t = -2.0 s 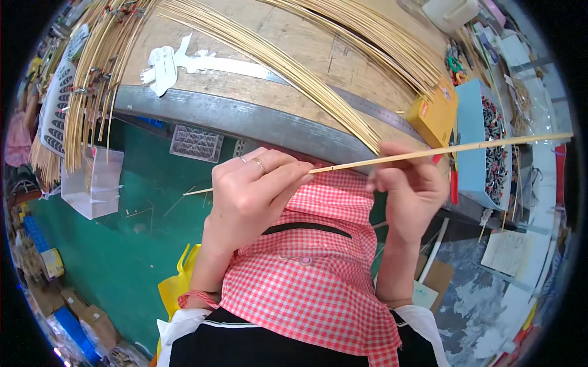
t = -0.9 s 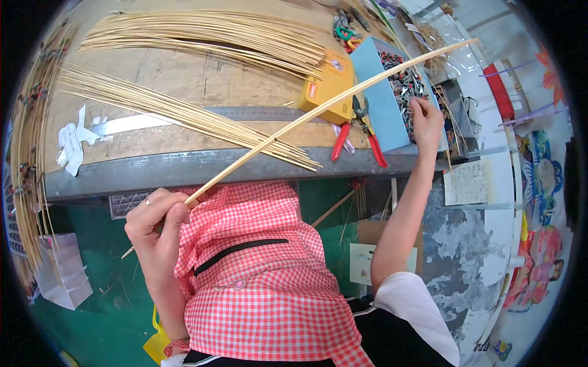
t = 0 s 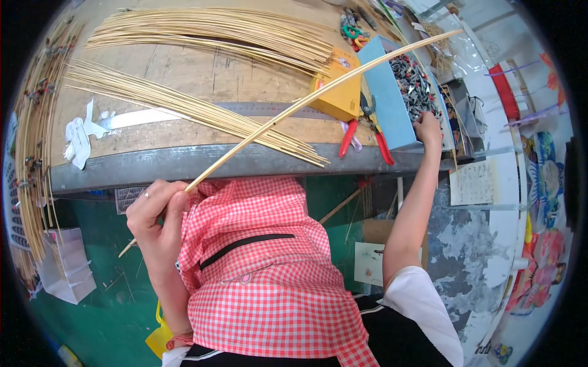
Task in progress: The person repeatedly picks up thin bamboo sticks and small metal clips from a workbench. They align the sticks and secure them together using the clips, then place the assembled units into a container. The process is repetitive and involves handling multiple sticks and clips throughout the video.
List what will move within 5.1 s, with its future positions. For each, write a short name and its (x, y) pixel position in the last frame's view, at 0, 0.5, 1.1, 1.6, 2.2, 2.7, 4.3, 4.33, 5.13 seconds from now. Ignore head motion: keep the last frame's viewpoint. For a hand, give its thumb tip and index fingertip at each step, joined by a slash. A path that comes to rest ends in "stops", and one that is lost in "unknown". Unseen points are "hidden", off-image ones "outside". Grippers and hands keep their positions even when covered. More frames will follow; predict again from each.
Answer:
bunch of thin bamboo sticks: (274, 121) (275, 123) (237, 167) (240, 170) (241, 171) (243, 169) (246, 202) (251, 206) (231, 177)
small metal clip: hidden hidden (424, 104) (246, 179) (237, 184) (238, 184) hidden hidden hidden
small metal clip with red tips: hidden hidden (131, 248) (138, 244) (145, 243) (144, 234) (137, 243) (142, 243) hidden
left hand: (183, 190)/(186, 187) (185, 188)/(190, 188) (203, 192)/(200, 185) (209, 190)/(207, 182) (213, 191)/(212, 181) (206, 190)/(210, 180) (230, 215)/(229, 201) (232, 219)/(232, 204) (192, 202)/(194, 207)
right hand: (419, 119)/(422, 119) (425, 113)/(428, 115) (423, 112)/(421, 101) (248, 186)/(236, 170) (244, 193)/(230, 178) (245, 194)/(232, 179) (264, 195)/(261, 194) (259, 200)/(258, 201) (405, 109)/(408, 110)

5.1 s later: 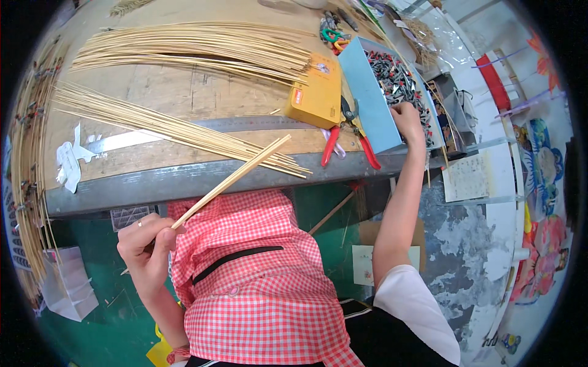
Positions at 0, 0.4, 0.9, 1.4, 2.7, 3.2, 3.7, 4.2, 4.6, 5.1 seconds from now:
bunch of thin bamboo sticks: (210, 196) (205, 197) (200, 197) (199, 199) (193, 204) (188, 206) (175, 201) (181, 206) (182, 204) (187, 204)
left hand: (173, 224)/(177, 228) (176, 222)/(179, 225) (172, 221)/(175, 221) (173, 218)/(177, 224) (176, 217)/(176, 217) (178, 216)/(178, 213) (170, 209)/(170, 204) (178, 207)/(180, 202) (182, 206)/(182, 202) (183, 206)/(186, 203)
right hand: (389, 109)/(392, 108) (386, 110)/(390, 110) (395, 106)/(395, 106) (389, 107)/(392, 105) (399, 104)/(396, 104) (422, 103)/(419, 99) (224, 206)/(211, 196) (218, 207)/(207, 195) stops

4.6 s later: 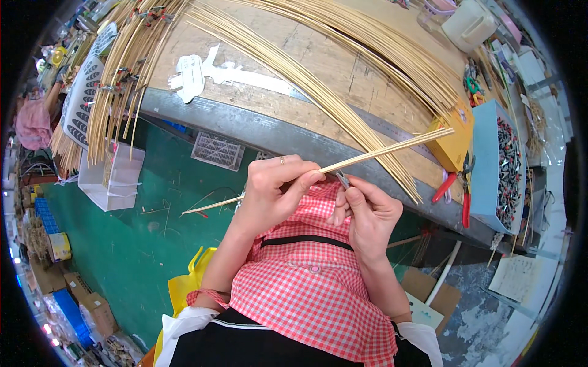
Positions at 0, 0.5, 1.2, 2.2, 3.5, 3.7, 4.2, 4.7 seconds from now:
bunch of thin bamboo sticks: (318, 172) (321, 174) (328, 181) (337, 130) hidden hidden hidden hidden
small metal clip: (343, 180) (343, 180) (420, 188) (510, 183) hidden hidden hidden hidden
small metal clip with red tips: hidden hidden (198, 201) (223, 147) hidden hidden hidden hidden
left hand: (316, 173)/(317, 170) (317, 174)/(320, 173) (313, 178)/(321, 165) (196, 138)/(193, 129) (205, 132)/(207, 130) (230, 137)/(230, 136) (261, 148)/(260, 145) (227, 129)/(242, 120)
right hand: (350, 191)/(344, 177) (350, 190)/(343, 176) (439, 176)/(429, 171) (503, 194)/(503, 179) (418, 98)/(419, 92) (423, 95)/(423, 91) (447, 103)/(444, 98) (325, 207)/(317, 209)

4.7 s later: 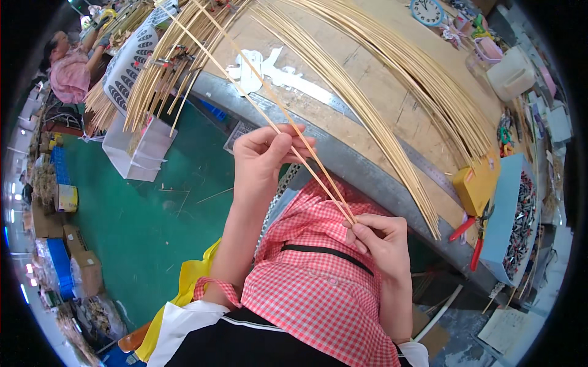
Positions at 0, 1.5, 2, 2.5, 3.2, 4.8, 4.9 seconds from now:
bunch of thin bamboo sticks: (266, 106) (269, 129) (268, 122) (266, 117) (264, 115) (459, 132) (460, 130)
left hand: (285, 133)/(298, 128) (284, 139)/(298, 137) (289, 141)/(303, 139) (294, 140)/(305, 138) (292, 138)/(305, 135) (386, 170)/(393, 162) (385, 168)/(389, 160)
right hand: (356, 226)/(347, 226) (391, 210)/(392, 200) (408, 183)/(408, 179) (425, 182)/(426, 180) (370, 219)/(371, 215) (401, 162)/(402, 156) (398, 158)/(398, 155)

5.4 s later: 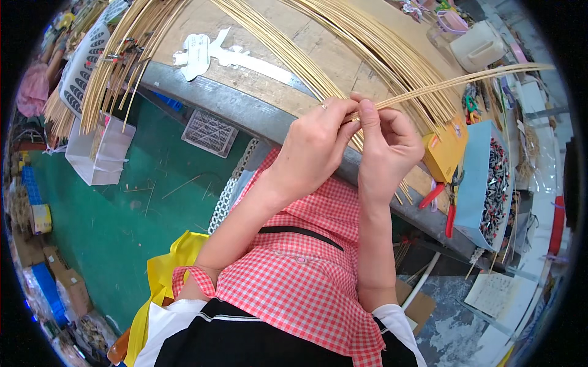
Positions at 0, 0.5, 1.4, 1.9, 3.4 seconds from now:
bunch of thin bamboo sticks: (427, 89) (396, 94) (400, 100) (397, 109) (401, 160)
small metal clip: hidden hidden hidden (352, 163) (355, 182)
left hand: (352, 122)/(356, 108) (323, 134)/(328, 130) (310, 150)/(315, 152) (310, 153)/(314, 152) (314, 177)/(318, 177)
right hand: (365, 103)/(362, 108) (481, 163)/(481, 157) (508, 205)/(508, 203) (361, 170)/(363, 158) (435, 159)/(429, 141)

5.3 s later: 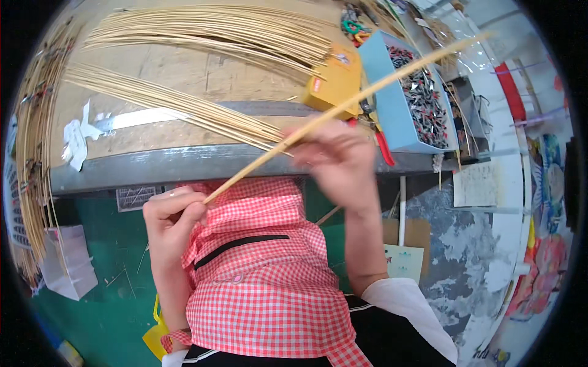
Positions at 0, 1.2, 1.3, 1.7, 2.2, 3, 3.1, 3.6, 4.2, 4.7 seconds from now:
bunch of thin bamboo sticks: (308, 127) (241, 130) (233, 138) (222, 157) (218, 165) (230, 176) (234, 180) (234, 192) (227, 189) (263, 203)
small metal clip: hidden (317, 129) (272, 143) (235, 179) (226, 179) (232, 192) (236, 196) hidden hidden hidden
left hand: (204, 205)/(207, 202) (188, 188)/(194, 187) (188, 186)/(193, 183) (195, 185)/(194, 179) (198, 184)/(196, 178) (210, 193)/(211, 189) (213, 197)/(217, 193) (217, 209)/(212, 191) (215, 203)/(212, 194) (224, 222)/(227, 220)
right hand: (295, 151)/(286, 136) (317, 129)/(302, 113) (277, 151)/(262, 131) (235, 182)/(223, 174) (229, 184)/(217, 174) (259, 154)/(252, 143) (272, 154)/(262, 149) (208, 208)/(203, 208) (267, 160)/(261, 149) (245, 216)/(236, 201)

